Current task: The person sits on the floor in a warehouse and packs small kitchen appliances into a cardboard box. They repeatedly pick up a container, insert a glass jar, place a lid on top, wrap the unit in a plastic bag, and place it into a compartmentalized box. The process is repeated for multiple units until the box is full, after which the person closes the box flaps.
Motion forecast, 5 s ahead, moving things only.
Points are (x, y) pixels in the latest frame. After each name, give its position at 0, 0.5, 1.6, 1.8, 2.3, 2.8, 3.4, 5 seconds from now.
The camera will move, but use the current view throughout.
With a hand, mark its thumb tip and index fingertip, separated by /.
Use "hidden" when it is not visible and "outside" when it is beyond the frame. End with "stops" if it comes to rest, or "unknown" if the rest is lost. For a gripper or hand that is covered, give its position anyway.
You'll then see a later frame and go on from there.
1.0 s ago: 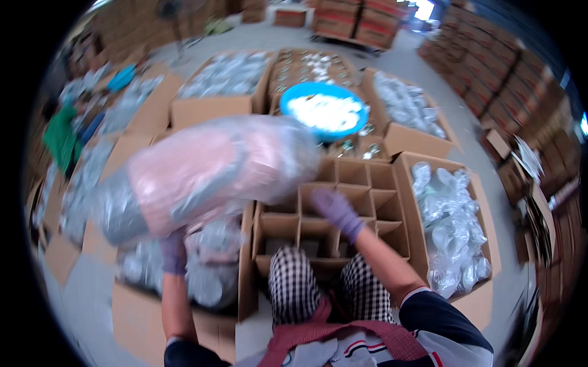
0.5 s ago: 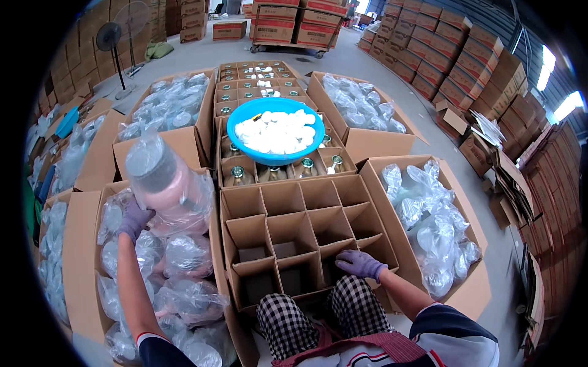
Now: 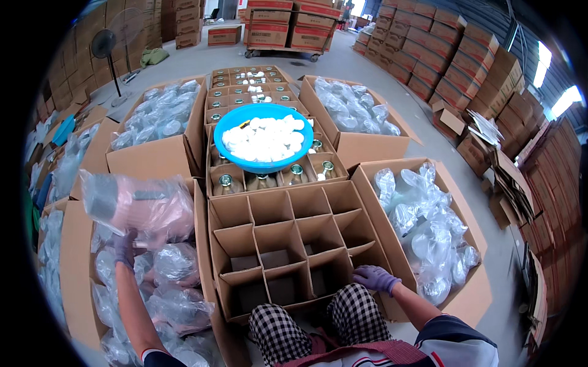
pink thermos in plastic bag: (142, 207) (159, 215) (178, 208) stops
cardboard box with dividers: (292, 246) (292, 246) (289, 247) (306, 262) (427, 220) (493, 322) (502, 303) (429, 268)
white foam sheet: hidden hidden hidden hidden hidden hidden (511, 313) (298, 200)
left hand: (135, 232)/(132, 227) (147, 241)/(140, 229) (237, 312)/(238, 301) (231, 313)/(221, 302) (193, 290)/(194, 248) (469, 305)/(472, 270) (482, 348)/(481, 342) unknown
right hand: (353, 280)/(353, 275) (348, 276)/(352, 267) (358, 273)/(358, 269) (387, 276)/(392, 265) unknown

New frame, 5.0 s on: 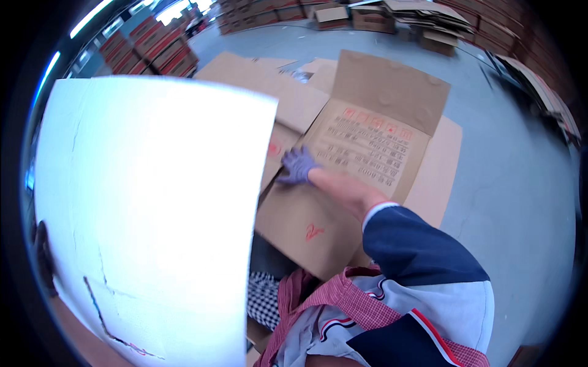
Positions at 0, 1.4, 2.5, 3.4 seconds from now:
cardboard box with dividers: (335, 156) (282, 150) (460, 239) (386, 166)
left hand: (42, 215)/(43, 206) (186, 159)/(182, 150) (292, 242)/(292, 241) (253, 201)/(255, 201)
right hand: (277, 177)/(281, 154) (402, 167)/(399, 170) (458, 225)/(464, 217) (329, 204)/(326, 182)

